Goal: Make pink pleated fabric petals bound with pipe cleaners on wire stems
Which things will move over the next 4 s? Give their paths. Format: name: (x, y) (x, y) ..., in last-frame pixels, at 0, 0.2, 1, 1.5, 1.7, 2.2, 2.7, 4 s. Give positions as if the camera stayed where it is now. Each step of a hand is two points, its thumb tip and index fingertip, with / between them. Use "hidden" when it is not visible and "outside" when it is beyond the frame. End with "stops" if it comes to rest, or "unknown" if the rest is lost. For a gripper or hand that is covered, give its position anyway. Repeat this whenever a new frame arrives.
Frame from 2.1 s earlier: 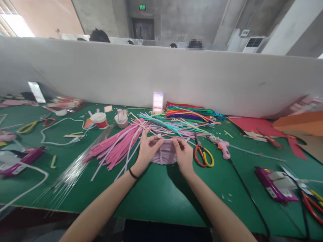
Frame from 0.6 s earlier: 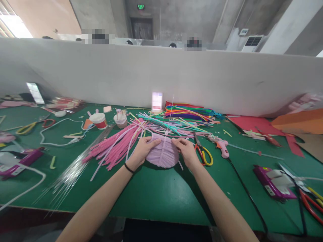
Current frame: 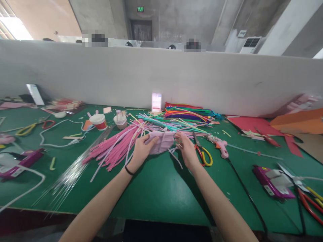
lilac pipe-cleaner petal on wire stem: (161, 142) (160, 134) (159, 128) (153, 126) (152, 125) (147, 124) (148, 125) (152, 123)
scissors with one red and one yellow handle: (200, 150) (200, 150) (200, 150) (196, 146) (197, 146) (199, 141) (213, 144) (177, 154)
left hand: (159, 139)/(159, 139) (158, 143)/(160, 140) (143, 129)/(160, 134) (154, 134)/(155, 131) (153, 134)/(154, 131) (147, 132)/(149, 130) (147, 133)/(150, 131) (154, 134)/(155, 132)
right hand: (182, 135)/(176, 134) (189, 131)/(174, 136) (178, 138)/(176, 136) (192, 152)/(197, 148) (196, 154)/(202, 149) (197, 145)/(202, 134) (199, 144)/(198, 150) (175, 156)/(180, 151)

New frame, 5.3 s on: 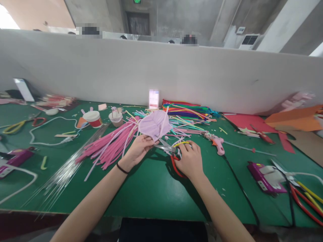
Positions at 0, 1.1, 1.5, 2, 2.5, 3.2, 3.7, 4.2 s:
lilac pipe-cleaner petal on wire stem: (154, 125) (154, 124) (155, 120) (158, 122) (151, 117) (146, 117) (145, 117) (143, 124)
scissors with one red and one yellow handle: (175, 152) (173, 153) (173, 154) (171, 156) (163, 154) (159, 155) (159, 155) (161, 157)
left hand: (158, 143)/(158, 133) (156, 141)/(156, 131) (155, 140)/(155, 131) (156, 139)/(156, 130) (149, 136)/(147, 128) (148, 134)/(144, 128) (148, 133)/(144, 127) (137, 128)/(142, 125)
right hand: (176, 154)/(178, 147) (171, 157)/(174, 151) (171, 155)/(175, 152) (169, 158)/(177, 161) (158, 156)/(169, 158) (152, 156)/(163, 158) (154, 155)/(162, 160) (157, 160)/(167, 162)

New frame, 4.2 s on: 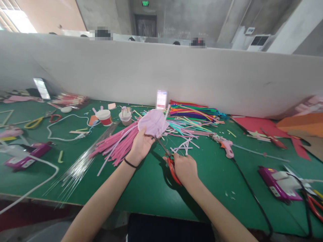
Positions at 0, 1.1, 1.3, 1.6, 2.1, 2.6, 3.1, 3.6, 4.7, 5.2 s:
lilac pipe-cleaner petal on wire stem: (153, 124) (152, 121) (153, 119) (153, 118) (154, 119) (155, 119) (149, 118) (148, 113) (165, 133) (166, 135)
scissors with one red and one yellow handle: (170, 157) (172, 154) (173, 153) (173, 152) (172, 153) (172, 153) (186, 155) (197, 149) (209, 154) (209, 154)
left hand: (147, 127)/(152, 124) (146, 125)/(150, 121) (147, 125)/(151, 121) (148, 126)/(150, 124) (150, 127)/(152, 123) (150, 127)/(152, 123) (143, 124)/(147, 120) (142, 123)/(145, 118) (172, 144)/(169, 134) (173, 144)/(169, 133)
right hand: (166, 159)/(175, 161) (167, 155)/(177, 155) (165, 157)/(178, 154) (163, 161)/(178, 156) (163, 160)/(177, 155) (167, 154)/(176, 156) (179, 152)/(188, 157) (191, 150)/(193, 151) (186, 138)/(184, 142) (188, 138)/(184, 140)

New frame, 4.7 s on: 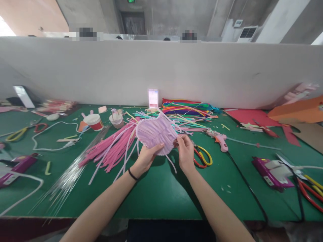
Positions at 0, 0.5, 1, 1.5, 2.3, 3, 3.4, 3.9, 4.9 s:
lilac pipe-cleaner petal on wire stem: (157, 134) (158, 135) (157, 135) (158, 135) (146, 136) (145, 142) (146, 142) (146, 145) (151, 145)
left hand: (164, 144)/(161, 134) (165, 145)/(161, 133) (165, 144)/(160, 133) (164, 146)/(159, 135) (143, 134)/(143, 131) (140, 128)/(153, 130) (139, 127)/(153, 125) (133, 128)/(153, 125) (132, 128)/(154, 127)
right hand: (178, 137)/(177, 141) (180, 136)/(177, 139) (178, 137)/(180, 135) (171, 142)/(170, 140) (179, 140)/(181, 132) (167, 137)/(165, 133) (167, 135)/(164, 134) (167, 137)/(165, 134) (168, 133)/(169, 135)

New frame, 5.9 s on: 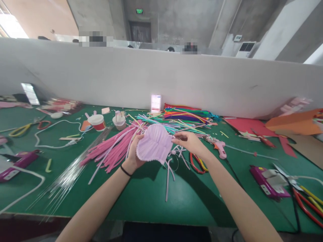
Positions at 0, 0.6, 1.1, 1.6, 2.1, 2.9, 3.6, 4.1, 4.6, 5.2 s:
lilac pipe-cleaner petal on wire stem: (154, 143) (155, 133) (156, 136) (151, 133) (152, 135) (146, 132) (148, 133) (148, 132) (148, 134) (152, 135)
scissors with one red and one yellow handle: (195, 159) (195, 159) (195, 159) (193, 152) (193, 154) (185, 147) (184, 148) (183, 148) (185, 142) (183, 152)
left hand: (147, 136)/(155, 133) (158, 143)/(161, 134) (161, 147)/(161, 136) (158, 143)/(155, 132) (157, 142)/(155, 133) (154, 143)/(156, 134) (150, 147)/(156, 132) (150, 147)/(158, 133) (150, 146)/(158, 133) (154, 143)/(157, 134)
right hand: (172, 141)/(173, 137) (173, 138)/(176, 135) (174, 141)/(172, 144) (186, 151)/(191, 149) (196, 158)/(198, 158) (182, 153)/(188, 148) (181, 154)/(186, 149) (183, 153)/(186, 149) (185, 146)/(189, 142) (184, 150)/(191, 153)

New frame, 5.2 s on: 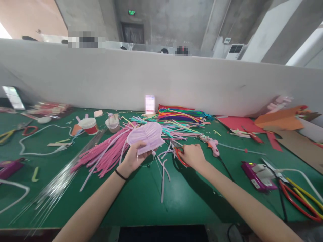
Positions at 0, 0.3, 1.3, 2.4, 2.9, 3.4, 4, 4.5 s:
lilac pipe-cleaner petal on wire stem: (146, 137) (149, 138) (152, 141) (154, 142) (157, 143) (158, 144) (159, 146) (155, 146)
left hand: (148, 145)/(151, 135) (149, 144)/(151, 139) (151, 146)/(152, 141) (154, 148)/(155, 144) (157, 148)/(159, 145) (159, 147)/(157, 141) (150, 138)/(153, 136) (145, 136)/(146, 135)
right hand: (179, 150)/(186, 153) (174, 148)/(174, 151) (166, 151)/(168, 156) (164, 154)/(165, 158) (161, 158)/(160, 162) (159, 162)/(159, 162) (157, 161)/(157, 161) (157, 166)/(156, 163)

